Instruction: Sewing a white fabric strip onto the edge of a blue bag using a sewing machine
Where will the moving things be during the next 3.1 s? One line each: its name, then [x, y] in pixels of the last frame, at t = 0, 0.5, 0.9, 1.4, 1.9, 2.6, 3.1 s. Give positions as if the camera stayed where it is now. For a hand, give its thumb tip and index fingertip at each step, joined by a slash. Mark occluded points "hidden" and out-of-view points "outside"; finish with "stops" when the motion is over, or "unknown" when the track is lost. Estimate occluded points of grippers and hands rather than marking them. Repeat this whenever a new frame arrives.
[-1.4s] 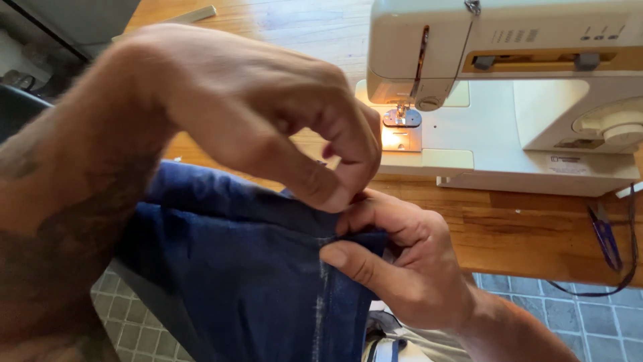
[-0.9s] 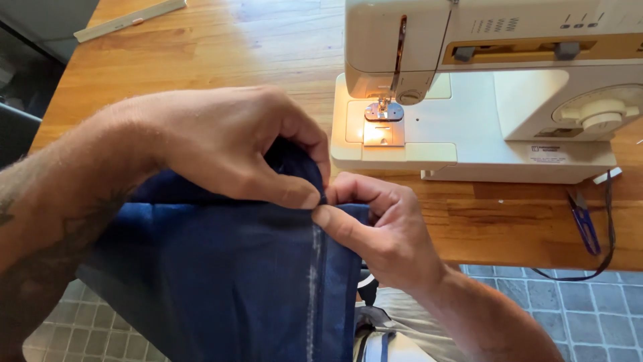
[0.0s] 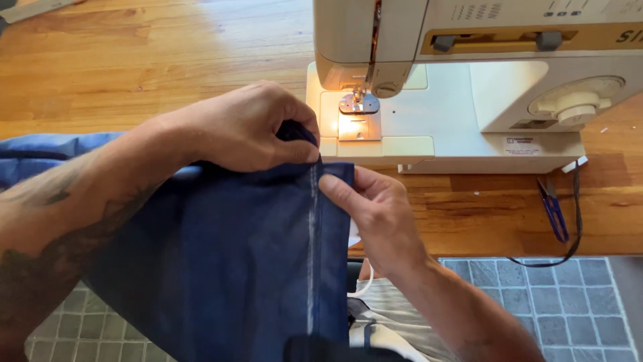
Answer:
blue fabric bag with black handle: [211, 251] [245, 241] [240, 262] [238, 231] [246, 218] [257, 198] [247, 207]
left hand: [314, 152]/[311, 156] [353, 148]/[354, 148] [345, 170]/[346, 173] [337, 133]/[336, 129] [336, 115]/[336, 115] [354, 95]/[349, 69] [337, 142]/[322, 114]
right hand: [323, 179]/[318, 193] [361, 165]/[365, 156] [357, 188]/[360, 182] [352, 147]/[352, 141] [360, 157]/[340, 127] [396, 166]/[354, 115] [394, 165]/[355, 115]

